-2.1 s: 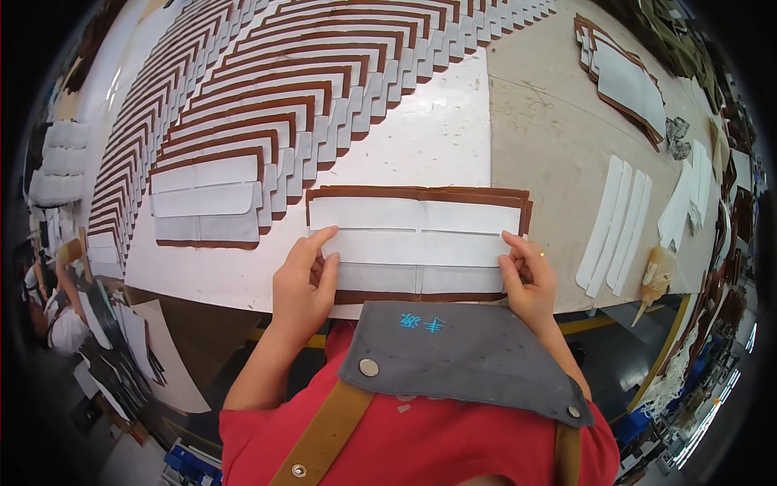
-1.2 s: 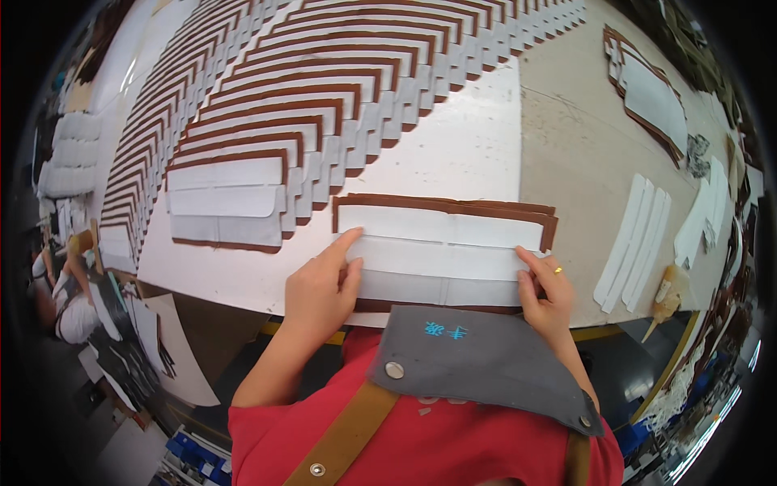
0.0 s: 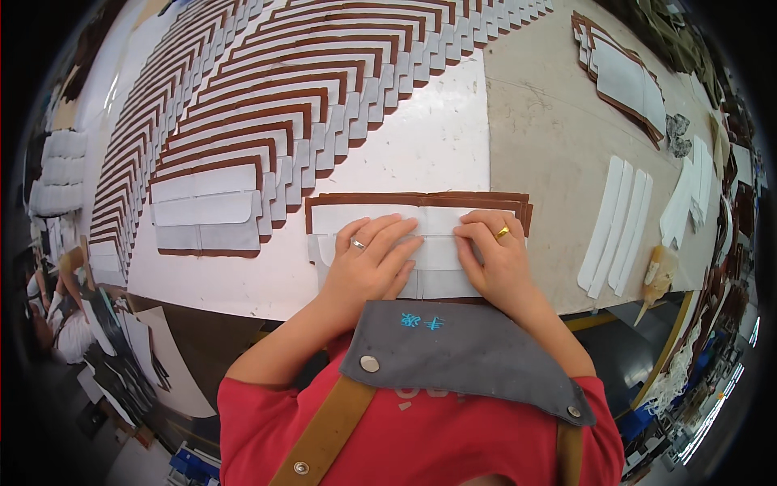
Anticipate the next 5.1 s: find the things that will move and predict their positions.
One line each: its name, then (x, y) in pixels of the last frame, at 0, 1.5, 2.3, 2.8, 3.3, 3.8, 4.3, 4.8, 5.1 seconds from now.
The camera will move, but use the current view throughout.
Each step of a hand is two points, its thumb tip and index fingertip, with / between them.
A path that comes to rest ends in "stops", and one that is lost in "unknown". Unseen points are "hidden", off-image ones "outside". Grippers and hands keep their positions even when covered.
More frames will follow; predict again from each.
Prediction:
brown panel with grey lining: (419, 248) (434, 253) (458, 230) (469, 232) (467, 225) (455, 219) (244, 243) (228, 200) (210, 213)
white slit strip: (421, 236) (438, 235) (458, 212) (468, 213) (466, 204) (458, 196) (249, 220) (228, 182) (213, 193)
left hand: (404, 263)/(414, 242) (409, 202)/(411, 194) (367, 171)/(364, 145) (376, 179)/(379, 160) (365, 162)/(370, 146) (350, 164)/(354, 143) (170, 233)/(173, 227) (154, 205)/(152, 204) (153, 203)/(150, 201)
right hand: (462, 239)/(463, 234) (482, 220)/(486, 208) (453, 256)/(473, 204) (543, 234)/(559, 204) (555, 227)/(552, 227) (563, 212)/(561, 215) (331, 205)/(350, 214) (277, 178)/(285, 172) (284, 194)/(261, 181)

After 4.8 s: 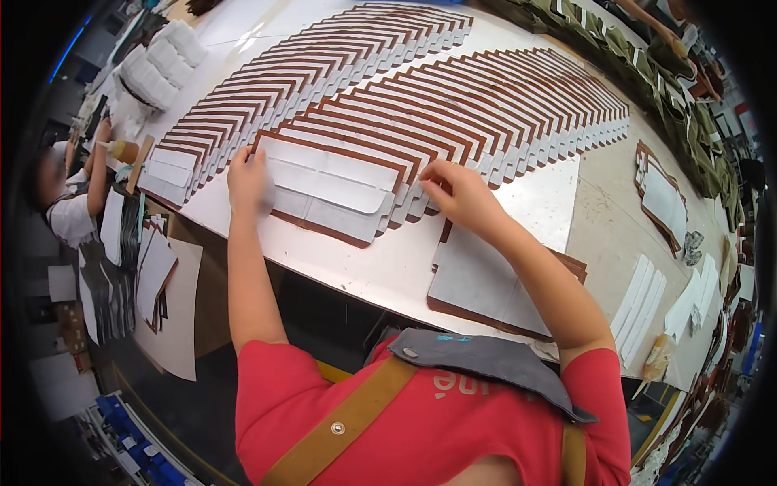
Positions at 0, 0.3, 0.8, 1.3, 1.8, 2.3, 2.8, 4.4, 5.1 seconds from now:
white slit strip: (327, 174) (324, 173) (326, 174) (308, 168) stops
brown panel with grey lining: (492, 282) (492, 282) (492, 282) (492, 282) (492, 282) (506, 278) (508, 276) (532, 291) (548, 282)
stack of brown lined panels: (495, 284) (495, 284) (495, 284) (495, 284) (495, 284) (513, 277) (509, 274) (534, 289) (551, 281)
left hand: (260, 151)/(254, 149) (260, 148)/(254, 145) (259, 149)/(245, 141) (377, 168)/(376, 137) (369, 167)/(365, 135) (440, 196)/(447, 162) (506, 290)/(523, 250) (466, 232)/(468, 215) (514, 292)/(532, 247)
right hand: (423, 184)/(426, 184) (414, 201)/(397, 181) (410, 206)/(394, 184) (404, 208)/(395, 181) (568, 248)/(563, 230) (568, 288)/(567, 272) (526, 289)/(549, 257) (586, 281)/(584, 274) (533, 283)/(550, 251)

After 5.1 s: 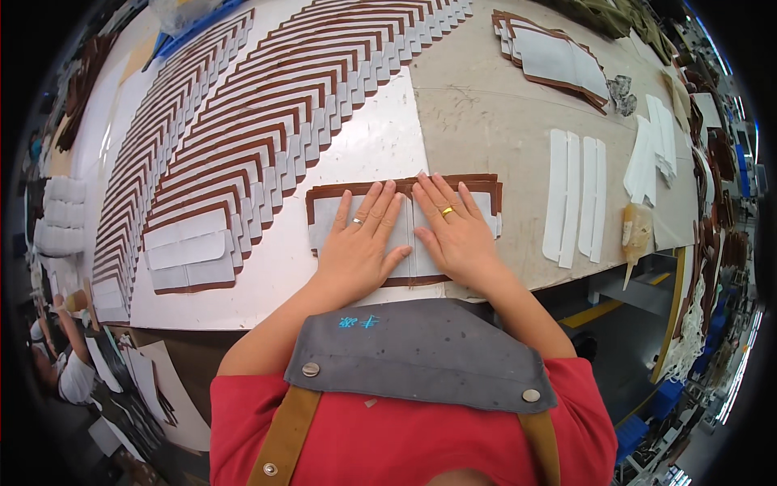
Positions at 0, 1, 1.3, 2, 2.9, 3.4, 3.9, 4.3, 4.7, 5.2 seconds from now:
white slit strip: (562, 197) (554, 203) (558, 202) (558, 208) (497, 103) (410, 203) (409, 227) stops
left hand: (404, 248)/(396, 194) (338, 232)/(337, 198) (349, 236)/(348, 205) (383, 255)/(386, 230) (390, 217)/(389, 189) (337, 228)/(332, 221) (336, 258)/(325, 243) (335, 254)/(332, 226) (338, 255)/(333, 225) (329, 254)/(329, 228)
right hand: (418, 230)/(419, 188) (554, 144)/(556, 141) (556, 143)/(557, 142) (557, 145)/(557, 145) (556, 136)/(552, 124) (502, 202)/(504, 178) (482, 247)/(486, 221) (480, 244)/(476, 223) (482, 244)/(478, 222) (481, 242)/(476, 216)

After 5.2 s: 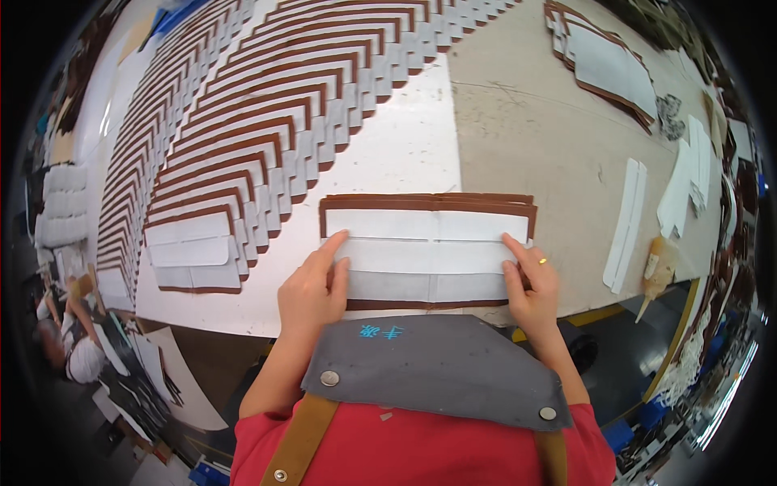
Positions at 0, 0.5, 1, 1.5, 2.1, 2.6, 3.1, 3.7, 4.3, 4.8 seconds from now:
brown panel with grey lining: (431, 254) (431, 254) (431, 254) (429, 251) (429, 258) (419, 255) (421, 254) (341, 268) (196, 259) (200, 260)
white slit strip: (432, 241) (433, 238) (437, 239) (433, 239) (428, 242) (418, 241) (423, 238) (346, 247) (196, 243) (199, 244)
left hand: (343, 264)/(344, 235) (337, 256)/(340, 236) (423, 267)/(431, 252) (420, 278)/(438, 273) (399, 220)/(408, 212) (369, 210)/(363, 185) (328, 228)/(314, 195) (250, 249)/(232, 224) (142, 253)/(131, 244) (147, 252)/(136, 242)
right hand: (507, 265)/(507, 237) (523, 250)/(521, 230) (462, 221)/(464, 208) (455, 216)/(458, 205) (457, 222)/(461, 221) (455, 212)/(452, 199) (504, 218)/(505, 191) (461, 210)/(468, 217) (231, 221)/(248, 221) (261, 242)/(234, 230)

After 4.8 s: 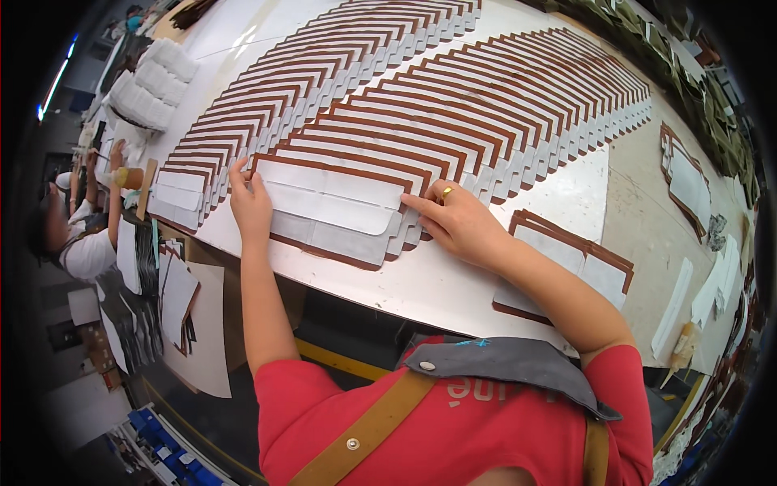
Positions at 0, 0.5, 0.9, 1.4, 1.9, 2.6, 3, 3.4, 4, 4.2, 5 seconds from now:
white slit strip: (329, 196) (329, 193) (349, 199) (325, 192) stops
stack of brown lined panels: (565, 270) (565, 270) (565, 270) (565, 270) (565, 270) (556, 275) (553, 271) (544, 266) (529, 270) stops
white slit strip: (673, 307) (673, 307) (673, 307) (673, 307) (673, 307) (673, 307) (673, 307) (662, 300) (658, 302) (659, 305) (668, 306)
left hand: (253, 174)/(245, 158) (259, 172)/(249, 157) (353, 160)/(348, 125) (375, 175)/(369, 139) (475, 217)/(487, 184) (514, 236)/(512, 210) (495, 211)/(500, 192) (479, 206)/(487, 181) (467, 212)/(474, 185) (490, 207)/(497, 179) (585, 290)/(599, 274)
right hand: (425, 222)/(405, 198) (423, 221)/(405, 197) (426, 226)/(408, 201) (494, 220)/(485, 202) (613, 282)/(612, 273) (631, 286)/(631, 281) (641, 282)/(640, 274) (669, 271)/(668, 270) (668, 258)/(665, 257) (670, 265)/(667, 264) (700, 275)/(700, 276)

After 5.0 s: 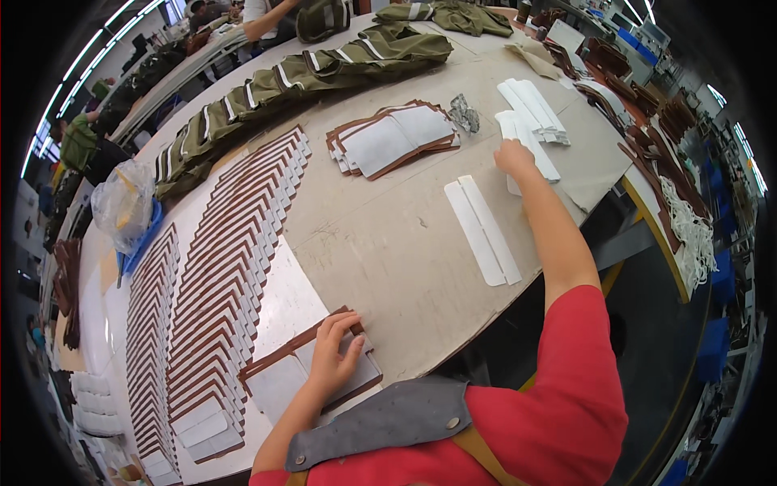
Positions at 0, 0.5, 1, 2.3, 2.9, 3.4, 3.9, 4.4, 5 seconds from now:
bunch of white strips: (526, 146) (522, 146) (520, 147) (307, 270) (346, 298) (336, 288) (338, 289) (338, 277) (337, 286)
crumpled grey rag: (464, 115) (464, 115) (464, 115) (464, 115) (464, 115) (464, 113) (447, 114) stops
left hand: (362, 340)/(358, 320) (358, 339)/(359, 327) (352, 339)/(355, 328) (334, 278)/(343, 267) (350, 302)/(337, 279) (343, 308)/(329, 281) (331, 297)/(332, 277) (344, 298)/(349, 278) (347, 297)/(351, 280)
right hand: (499, 153)/(504, 152) (508, 165)/(511, 162) (512, 166)/(516, 161) (366, 302)/(355, 290) (438, 158)/(439, 148) (464, 134)/(471, 120) (373, 272)/(370, 261) (352, 311)/(360, 289) (352, 311)/(362, 282)

